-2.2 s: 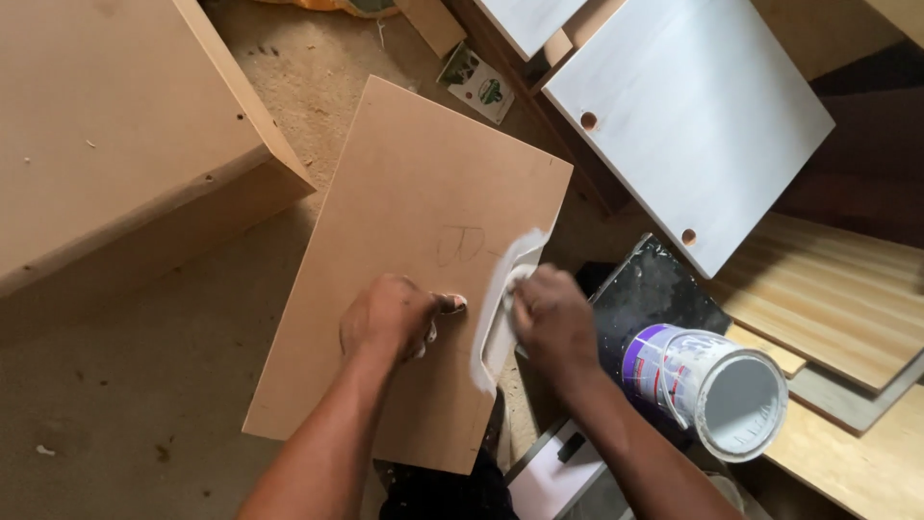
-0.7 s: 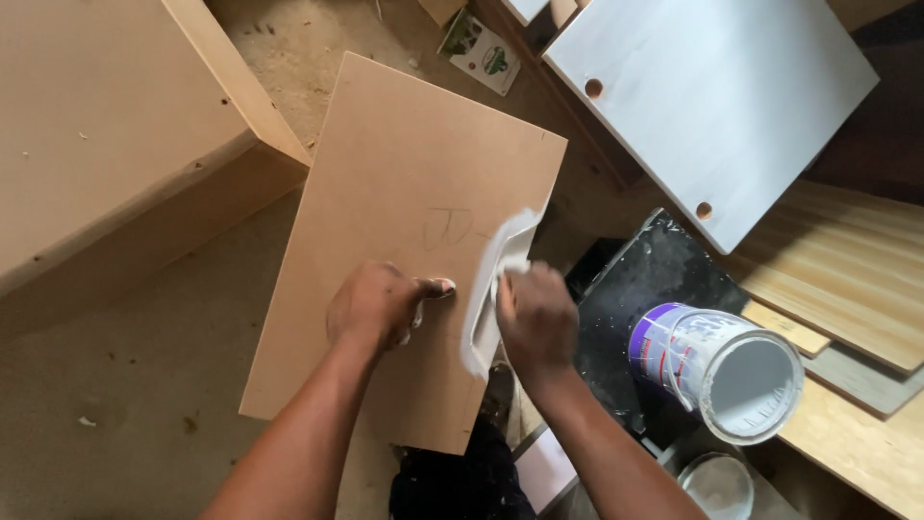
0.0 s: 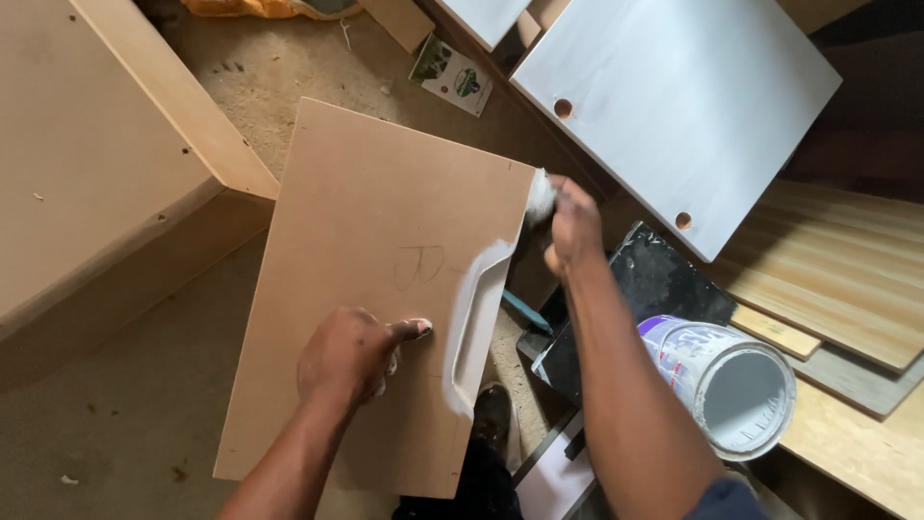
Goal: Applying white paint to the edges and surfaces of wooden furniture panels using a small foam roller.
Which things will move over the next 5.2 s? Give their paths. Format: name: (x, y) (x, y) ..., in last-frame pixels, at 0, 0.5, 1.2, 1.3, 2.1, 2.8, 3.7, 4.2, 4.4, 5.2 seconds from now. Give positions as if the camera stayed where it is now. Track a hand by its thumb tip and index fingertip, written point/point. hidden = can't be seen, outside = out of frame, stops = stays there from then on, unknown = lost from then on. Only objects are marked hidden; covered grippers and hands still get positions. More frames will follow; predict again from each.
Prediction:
brown MDF cabinet door panel with handle recess: (375, 296) (380, 293) (378, 297) (382, 297) (388, 297) (397, 305) (390, 306) (391, 309) (396, 302) (386, 309)
small white foam paint pad: (540, 196) (529, 207) (449, 324) (444, 376) (466, 454) (483, 476) (477, 443) (463, 477) (467, 408) (460, 424)
left hand: (422, 324)/(393, 375) (433, 324)/(391, 374) (427, 320)/(383, 375) (425, 321)/(379, 374) (437, 365)/(387, 392) (441, 363)/(390, 383) (439, 363)/(390, 386) (435, 352)/(395, 385) (435, 351)/(400, 378) (421, 358)/(385, 387)
right hand: (543, 193)/(533, 191) (537, 196)/(519, 203) (461, 336)/(470, 333) (448, 393)/(461, 388) (482, 443)/(479, 444) (492, 449)/(489, 457) (481, 430)/(478, 445) (482, 444)/(473, 463) (490, 398)/(485, 376) (455, 400)/(434, 399)

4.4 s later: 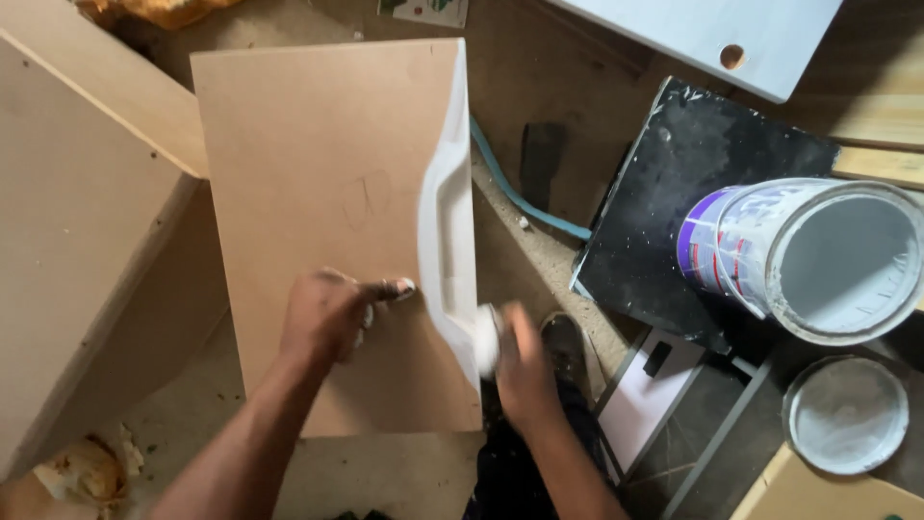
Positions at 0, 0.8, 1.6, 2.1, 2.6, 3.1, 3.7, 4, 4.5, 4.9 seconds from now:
brown MDF cabinet door panel with handle recess: (346, 240) (348, 251) (334, 251) (328, 252) (331, 251) (345, 249) (341, 236) (345, 233) (337, 233) (336, 239)
small white foam paint pad: (487, 339) (493, 357) (460, 270) (453, 94) (444, 36) (482, 79) (490, 168) (484, 78) (468, 165) (470, 299)
left hand: (409, 283)/(369, 316) (402, 294)/(368, 330) (395, 288)/(359, 328) (372, 287)/(362, 325) (400, 280)/(353, 327) (410, 277)/(363, 329) (411, 272)/(351, 315) (411, 272)/(345, 313) (409, 279)/(359, 319) (405, 283)/(361, 322)
right hand: (503, 324)/(506, 303) (483, 334)/(464, 338) (470, 250)/(476, 253) (464, 79)/(486, 69) (468, 31)/(475, 39) (501, 71)/(501, 78) (506, 144)/(504, 141) (484, 89)/(470, 94) (475, 168)/(482, 154) (476, 316)/(472, 311)

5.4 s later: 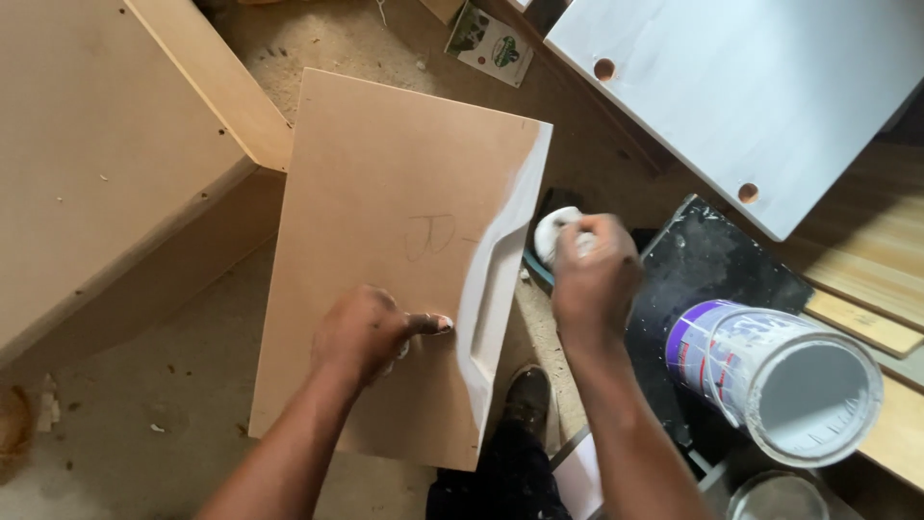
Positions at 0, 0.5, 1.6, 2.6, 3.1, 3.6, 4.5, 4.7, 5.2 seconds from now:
brown MDF cabinet door panel with handle recess: (396, 272) (388, 267) (380, 278) (384, 291) (577, 355) (765, 477) (368, 293) (367, 282) (371, 258)
small white foam paint pad: (556, 234) (494, 269) (463, 451) (506, 307) (726, 285) (626, 346) (527, 407) (490, 406) (477, 143)
left hand: (445, 324)/(403, 351) (446, 318)/(397, 350) (431, 296)/(392, 350) (342, 165)/(318, 180) (486, 219)/(496, 182) outside (388, 321)/(371, 281) (424, 259)/(376, 208) (430, 255)/(382, 203)
right hand: (563, 232)/(562, 235) (511, 274)/(512, 275) (473, 468)/(474, 466) (524, 310)/(533, 300) (767, 327)/(796, 308) (909, 461)/(875, 422) (535, 419)/(537, 398) (493, 423)/(495, 416) (506, 142)/(492, 147)

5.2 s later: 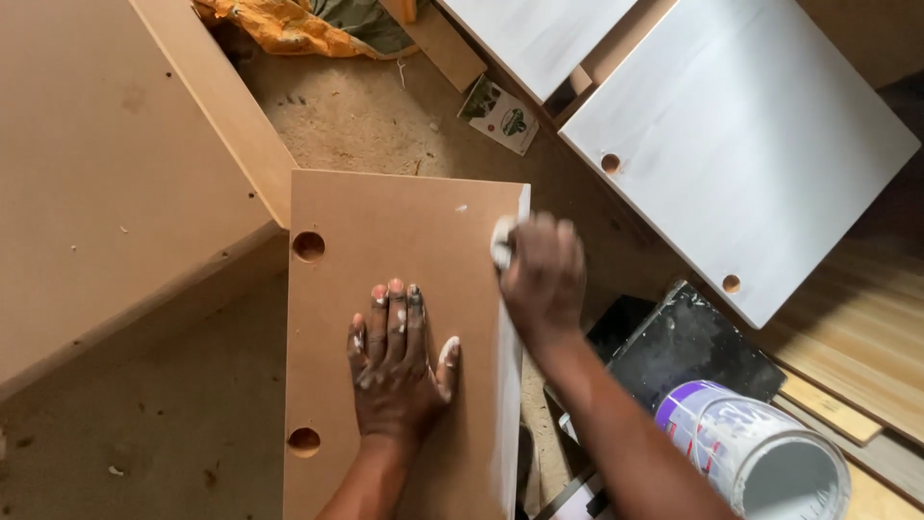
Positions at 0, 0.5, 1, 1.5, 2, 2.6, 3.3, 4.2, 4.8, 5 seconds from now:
brown MDF cabinet door panel with handle recess: (404, 350) (425, 358) (474, 384) (506, 381) (506, 381) (506, 381) (506, 381) (477, 343) stops
small white foam paint pad: (504, 241) (495, 173) (700, 331) (723, 407) (739, 461) (751, 484) (753, 476) (589, 349) (602, 293) (574, 269)
left hand: (452, 340)/(412, 289) (469, 353)/(432, 300) (522, 380)/(492, 332) outside/(725, 485) outside/(733, 477) outside/(727, 490) (608, 360)/(596, 335) (536, 321)/(478, 258) stops
right hand: (531, 243)/(518, 247) (512, 145)/(517, 147) (738, 345)/(726, 320) (761, 469)/(748, 469) (768, 454)/(753, 455) (774, 477)/(757, 474) (780, 475)/(757, 468) (608, 329)/(594, 337) (625, 293)/(602, 279) (589, 248)/(567, 255)

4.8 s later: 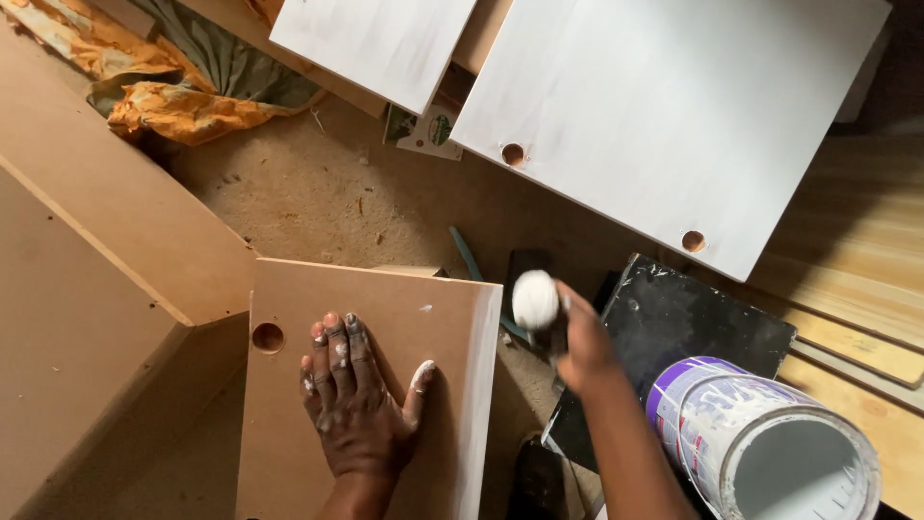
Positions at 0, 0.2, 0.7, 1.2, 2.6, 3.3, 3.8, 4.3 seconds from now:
brown MDF cabinet door panel with handle recess: (367, 412) (369, 413) (365, 415) (368, 422) (361, 406) (368, 407) (373, 420) (363, 475)
small white foam paint pad: (534, 300) (500, 281) (514, 331) (508, 394) (515, 271) (517, 325) (504, 406) outside
left hand: (429, 367)/(346, 321) (430, 366)/(349, 320) (428, 363)/(349, 319) (428, 363)/(350, 320) (443, 363)/(352, 314) (439, 365)/(350, 317) (449, 376)/(348, 321) (426, 437)/(363, 379)
right hand: (555, 295)/(534, 283) (508, 255)/(489, 268) (508, 302)/(488, 315) (520, 363)/(515, 377) (494, 255)/(508, 265) (507, 325)/(487, 330) (509, 398)/(522, 400) outside

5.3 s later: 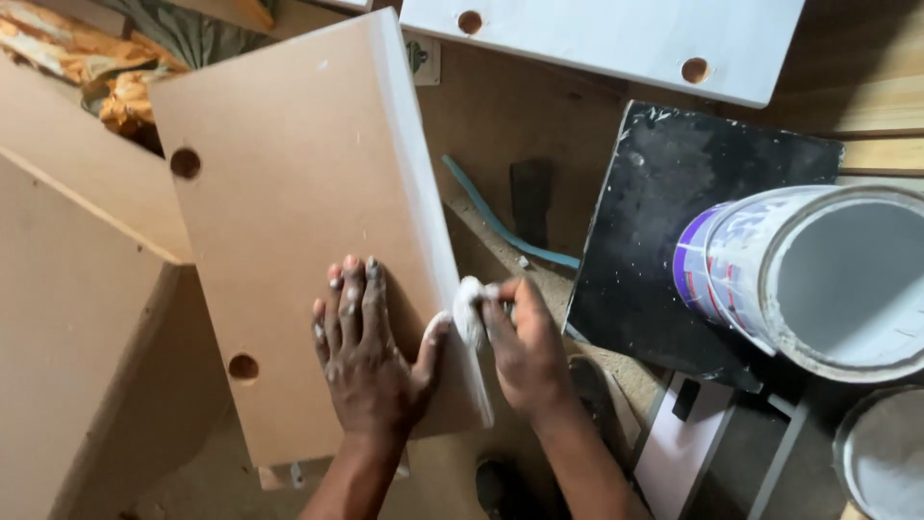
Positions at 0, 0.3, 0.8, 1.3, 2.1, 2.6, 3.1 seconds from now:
small white foam paint pad: (469, 311) (473, 327) (500, 268) (487, 320) (499, 366) (471, 305) (540, 431)
left hand: (440, 319)/(365, 264) (443, 317)/(365, 259) (443, 318)/(367, 261) (438, 319)/(368, 264) (426, 310)/(372, 262) (407, 312)/(373, 264) (404, 311)/(369, 260)
right hand: (492, 315)/(491, 319) (500, 335)/(507, 316) (504, 275)/(496, 264) (519, 348)/(474, 300) (511, 348)/(503, 348) (495, 321)/(487, 319) (548, 424)/(550, 411)

